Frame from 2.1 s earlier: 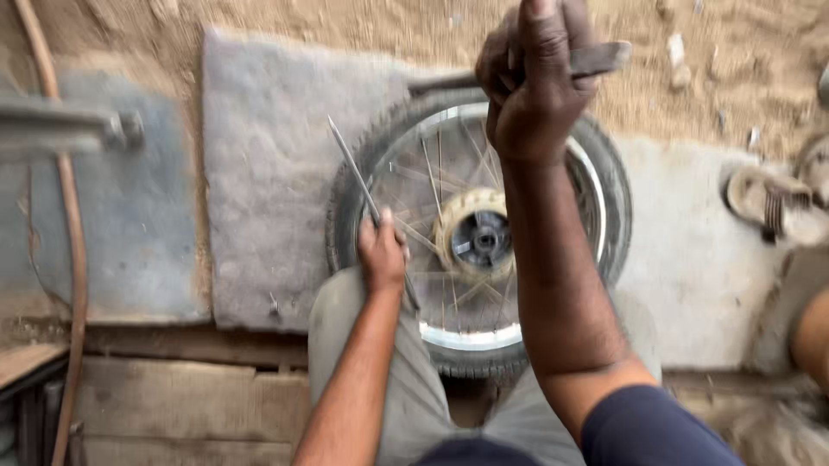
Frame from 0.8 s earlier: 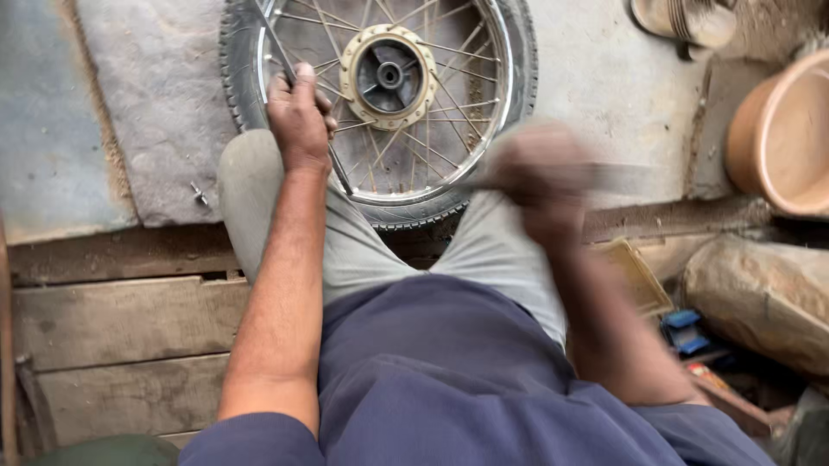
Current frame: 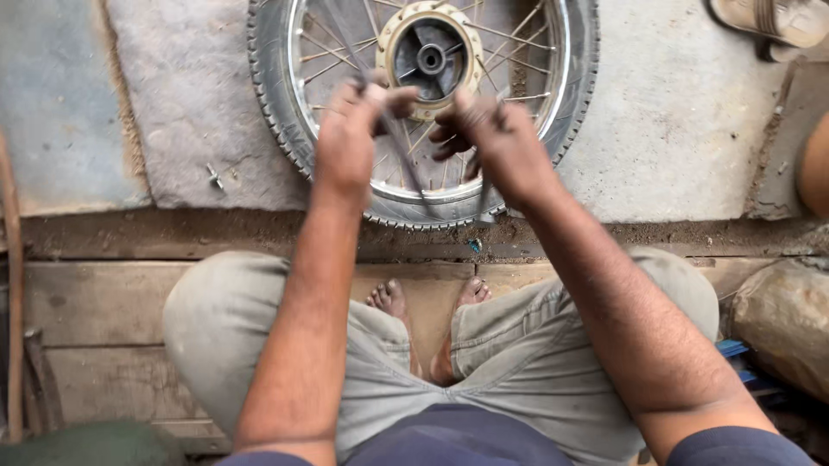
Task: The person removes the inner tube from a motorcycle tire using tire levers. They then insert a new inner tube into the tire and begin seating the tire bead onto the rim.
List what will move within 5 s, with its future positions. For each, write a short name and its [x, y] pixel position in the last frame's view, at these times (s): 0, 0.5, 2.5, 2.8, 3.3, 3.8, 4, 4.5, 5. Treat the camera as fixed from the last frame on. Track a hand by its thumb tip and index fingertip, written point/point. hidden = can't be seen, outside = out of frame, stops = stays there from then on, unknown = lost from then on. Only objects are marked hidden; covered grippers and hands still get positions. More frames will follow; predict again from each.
spoked motorcycle wheel with tire: [426, 62] [440, 68] hidden outside [415, 70] [422, 71] [437, 69] [420, 65] [419, 54]
thin tire lever with looped handle: [376, 101] [583, 98] outside outside [809, 75] [747, 55] [742, 51] [582, 63] [527, 34]
thick flat-ended steel tire lever: [490, 162] [558, 157] [786, 148] [806, 163] [734, 127] [696, 112] [693, 110] [545, 137] [505, 122]
left hand: [375, 88]/[387, 75] [343, 130]/[310, 157] unknown
right hand: [468, 98]/[451, 120] [550, 96]/[544, 107] outside outside [796, 38]/[770, 56] [720, 31]/[701, 55] [714, 31]/[694, 57] [552, 75]/[535, 100] [501, 75]/[498, 98]

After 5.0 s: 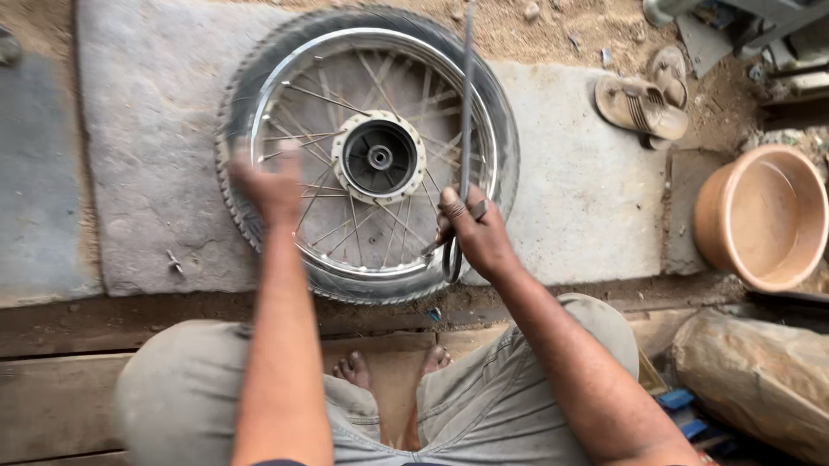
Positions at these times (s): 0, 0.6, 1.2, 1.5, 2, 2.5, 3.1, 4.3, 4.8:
spoked motorcycle wheel with tire: [373, 157] [389, 179] stops
thin tire lever with looped handle: [465, 162] [319, 210] [297, 191] [299, 204] [304, 194] [306, 182] [313, 211] [361, 114] outside
thick flat-ended steel tire lever: [453, 229] [440, 255] [721, 72] [566, 49] outside [382, 32] [552, 186] [465, 97] [461, 81]
left hand: [292, 146]/[255, 143] [295, 175]/[320, 195] [307, 175]/[318, 191] [311, 181]/[318, 194] [307, 184]/[312, 189] [304, 169]/[314, 176] [306, 181]/[322, 182] [356, 130]/[360, 105] outside
right hand: [446, 193]/[446, 209] [433, 217]/[421, 217] [673, 37]/[639, 57] outside/[586, 18] outside outside/[373, 22] [513, 182]/[504, 193] [469, 107]/[472, 106] unknown

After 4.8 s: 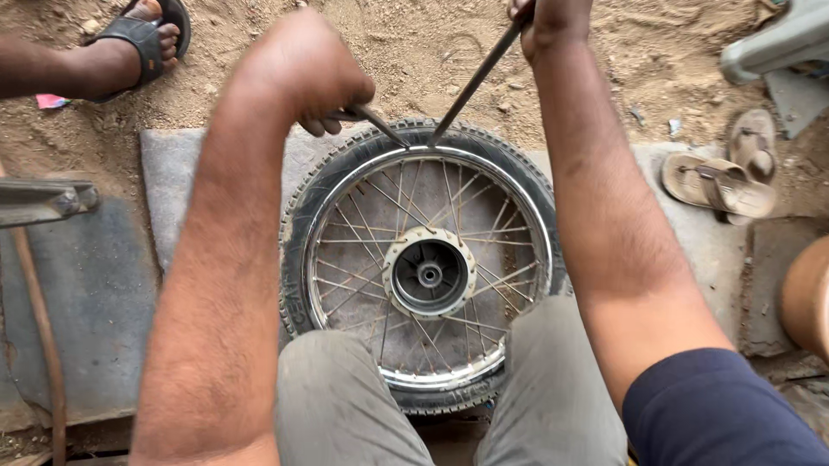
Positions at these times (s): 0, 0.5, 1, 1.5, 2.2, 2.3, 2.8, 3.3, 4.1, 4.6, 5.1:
thin tire lever with looped handle: [356, 110] [367, 84] [352, 98] [326, 144] [354, 121] [376, 128] [401, 235] [407, 219] [418, 227] [408, 199] [424, 222]
thick flat-ended steel tire lever: [502, 182] [495, 171] [488, 158] [496, 177] [477, 200] [467, 212] [489, 254] [553, 239] hidden hidden hidden
left hand: [359, 90]/[348, 102] [362, 54]/[354, 58] [346, 80]/[338, 84] [288, 148]/[266, 134] [367, 112]/[353, 103] [375, 116]/[365, 107] [418, 269]/[384, 236] [462, 300]/[393, 238] [440, 298]/[400, 242] [415, 254]/[387, 198] [460, 288]/[404, 229]

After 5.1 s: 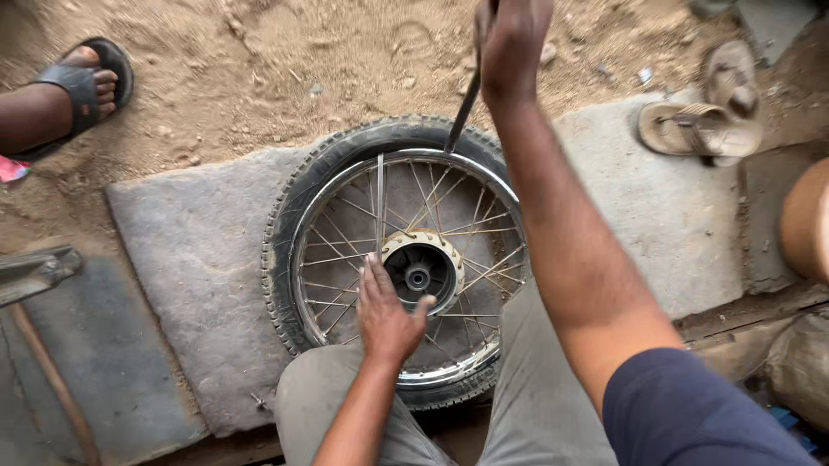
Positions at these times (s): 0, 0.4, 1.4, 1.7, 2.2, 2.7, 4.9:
spoked motorcycle wheel with tire: [411, 269] [411, 269] [398, 274] [411, 275] [441, 274] [440, 263] [440, 263]
thin tire lever with looped handle: [380, 237] [378, 255] [366, 251] [371, 241] [401, 236] [395, 236] [407, 250]
thick flat-ended steel tire lever: hidden [431, 299] [493, 223] [501, 242] [512, 245] [476, 218] hidden
left hand: [430, 293]/[361, 249] [426, 295]/[375, 266] [445, 319]/[352, 275] [386, 267]/[358, 255] [411, 259]/[400, 258] [407, 257]/[384, 260] [412, 269]/[403, 278]

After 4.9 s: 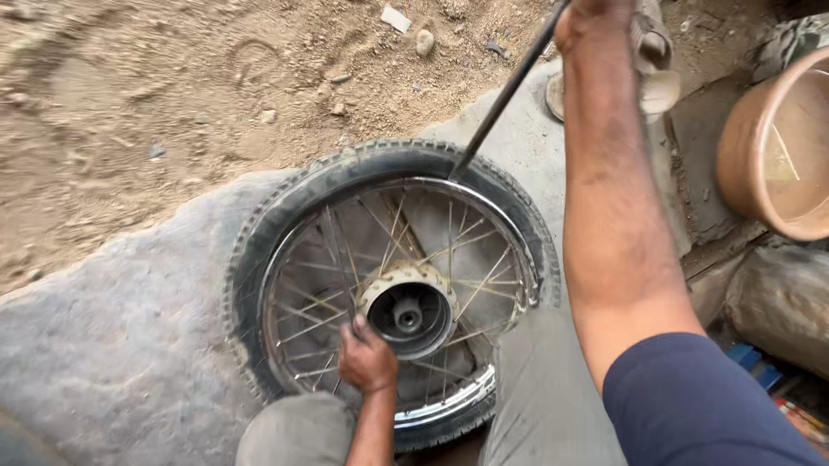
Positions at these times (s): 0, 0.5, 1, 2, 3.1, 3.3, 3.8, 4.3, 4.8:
thin tire lever with looped handle: [350, 291] [333, 302] [345, 288] [330, 274] [338, 286] [336, 280] stops
thick flat-ended steel tire lever: hidden hidden [491, 89] [405, 306] [739, 255] [678, 234] [639, 176] [596, 122] [611, 116]
left hand: [359, 313]/[353, 321] [352, 324]/[350, 333] [353, 311]/[354, 323] [346, 299]/[344, 308] stops

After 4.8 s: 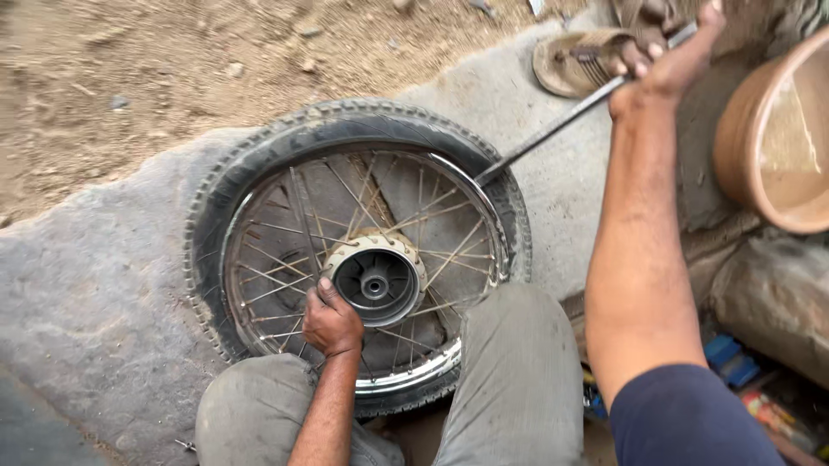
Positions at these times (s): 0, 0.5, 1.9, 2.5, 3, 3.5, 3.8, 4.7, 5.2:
spoked motorcycle wheel with tire: [365, 271] [365, 271] [365, 271] [323, 310] [288, 361] outside outside [361, 430] outside
thin tire lever with looped handle: [315, 259] [325, 305] [331, 456] [249, 464] [198, 441] outside outside outside outside
thick flat-ended steel tire lever: [593, 98] [468, 328] [598, 393] [775, 463] [647, 441] outside outside outside outside
left hand: [325, 280]/[324, 290] [335, 276]/[325, 280] [384, 323]/[348, 298] [373, 308]/[340, 282] [301, 311]/[276, 303] [59, 407]/[73, 392] [115, 442]/[114, 443] [384, 372]/[384, 337] [462, 399]/[463, 351]
right hand: [716, 1]/[671, 29] [439, 368]/[448, 362] [532, 392]/[523, 395] [793, 439]/[760, 451] [673, 395]/[663, 419] outside outside outside outside

